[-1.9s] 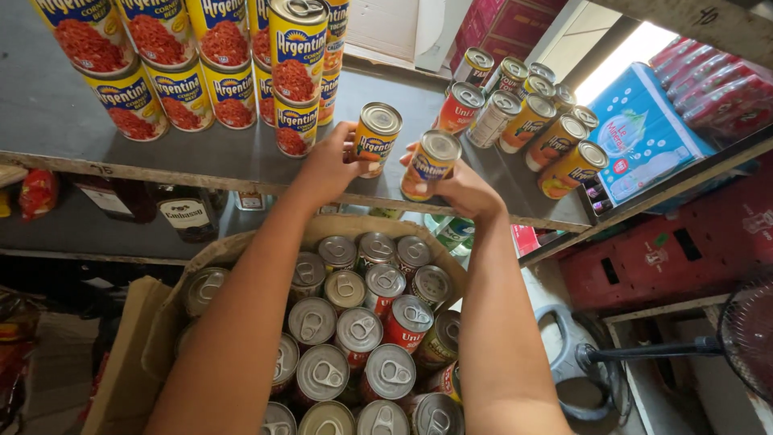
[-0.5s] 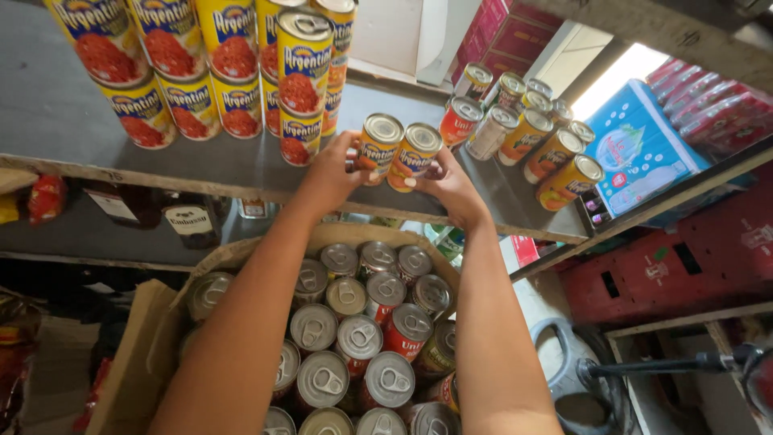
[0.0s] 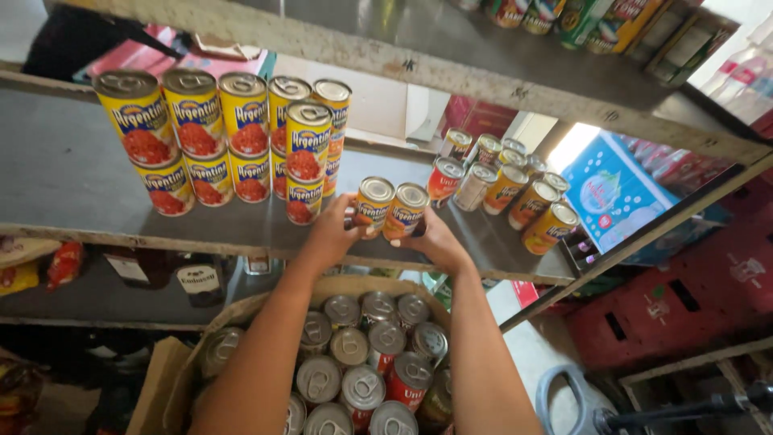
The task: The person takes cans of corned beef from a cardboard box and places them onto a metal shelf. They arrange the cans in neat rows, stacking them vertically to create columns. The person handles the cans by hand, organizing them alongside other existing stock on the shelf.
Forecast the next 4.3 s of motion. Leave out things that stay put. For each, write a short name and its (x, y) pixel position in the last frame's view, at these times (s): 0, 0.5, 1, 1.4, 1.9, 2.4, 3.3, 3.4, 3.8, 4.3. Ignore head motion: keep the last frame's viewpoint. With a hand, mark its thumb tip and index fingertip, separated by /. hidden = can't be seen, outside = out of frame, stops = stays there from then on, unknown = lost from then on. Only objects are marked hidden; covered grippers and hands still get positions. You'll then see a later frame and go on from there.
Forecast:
orange-yellow Argentina can: (372, 205) (373, 208) (374, 209) (372, 218) stops
orange-yellow Argentina can: (405, 213) (406, 214) (436, 149) (393, 165) (390, 163) (388, 164) (393, 164) (391, 164) stops
left hand: (369, 229)/(362, 201) (368, 228)/(362, 201) (371, 228)/(362, 200) (371, 229)/(365, 201) (372, 228)/(363, 201) (374, 207)/(366, 175) (371, 206)/(364, 178) stops
right hand: (394, 244)/(399, 201) (398, 242)/(399, 210) (417, 181)/(431, 158) (378, 199)/(391, 170) (374, 196)/(386, 169) (380, 201)/(389, 168) (385, 198)/(380, 183) stops

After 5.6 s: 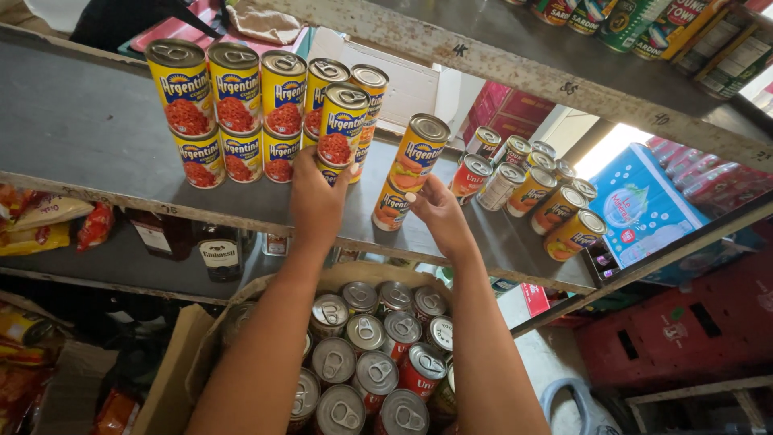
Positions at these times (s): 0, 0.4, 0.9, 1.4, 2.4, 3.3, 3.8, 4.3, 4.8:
orange-yellow Argentina can: (391, 208) (391, 208) (392, 209) (389, 201) (387, 165) stops
orange-yellow Argentina can: (418, 152) (418, 153) (418, 154) (411, 145) (402, 117) (397, 109) stops
stack of two yellow Argentina corned beef cans: (337, 145) (346, 148) (353, 149) (337, 143) (337, 151) stops
yellow-orange labeled can: (574, 236) (574, 236) (574, 236) (574, 236) (574, 236) (574, 236) (574, 236) (576, 241) (467, 234)
left hand: (355, 166)/(321, 150) (362, 168)/(328, 151) (367, 180)/(335, 155) (354, 172)/(317, 145) (396, 197)/(371, 163) (400, 196)/(371, 167) (398, 199)/(372, 169) (429, 211)/(409, 172) (456, 257)/(459, 204)
right hand: (408, 193)/(407, 171) (411, 193)/(410, 172) (393, 214)/(400, 178) (387, 207)/(397, 179) (385, 175)/(394, 157) (380, 168)/(390, 147) (449, 185)/(456, 165) (568, 236)/(605, 214) (454, 237)/(472, 204)

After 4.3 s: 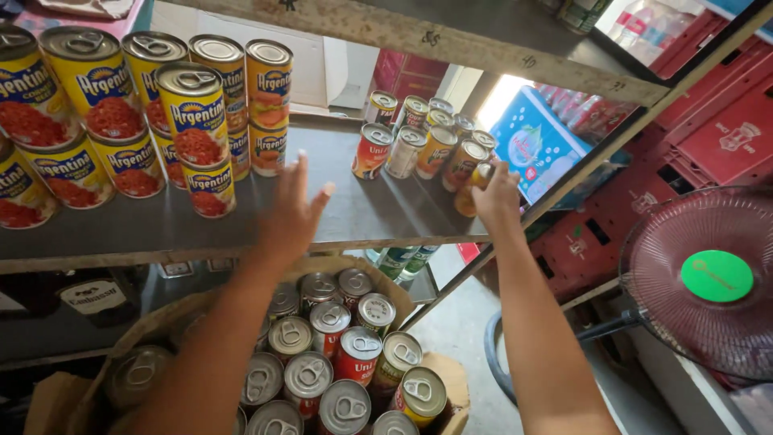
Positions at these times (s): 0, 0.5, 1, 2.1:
yellow-orange labeled can: (476, 190) (366, 207) (357, 196) (348, 198)
orange can with dark logo: (464, 166) (464, 166) (459, 158) (386, 192)
left hand: (330, 191)/(300, 154) (367, 232)/(358, 177) (363, 217)/(340, 183) (357, 221)/(337, 180)
right hand: (471, 186)/(497, 160) (359, 212)/(370, 175) (457, 153)/(474, 127) (384, 196)/(394, 172)

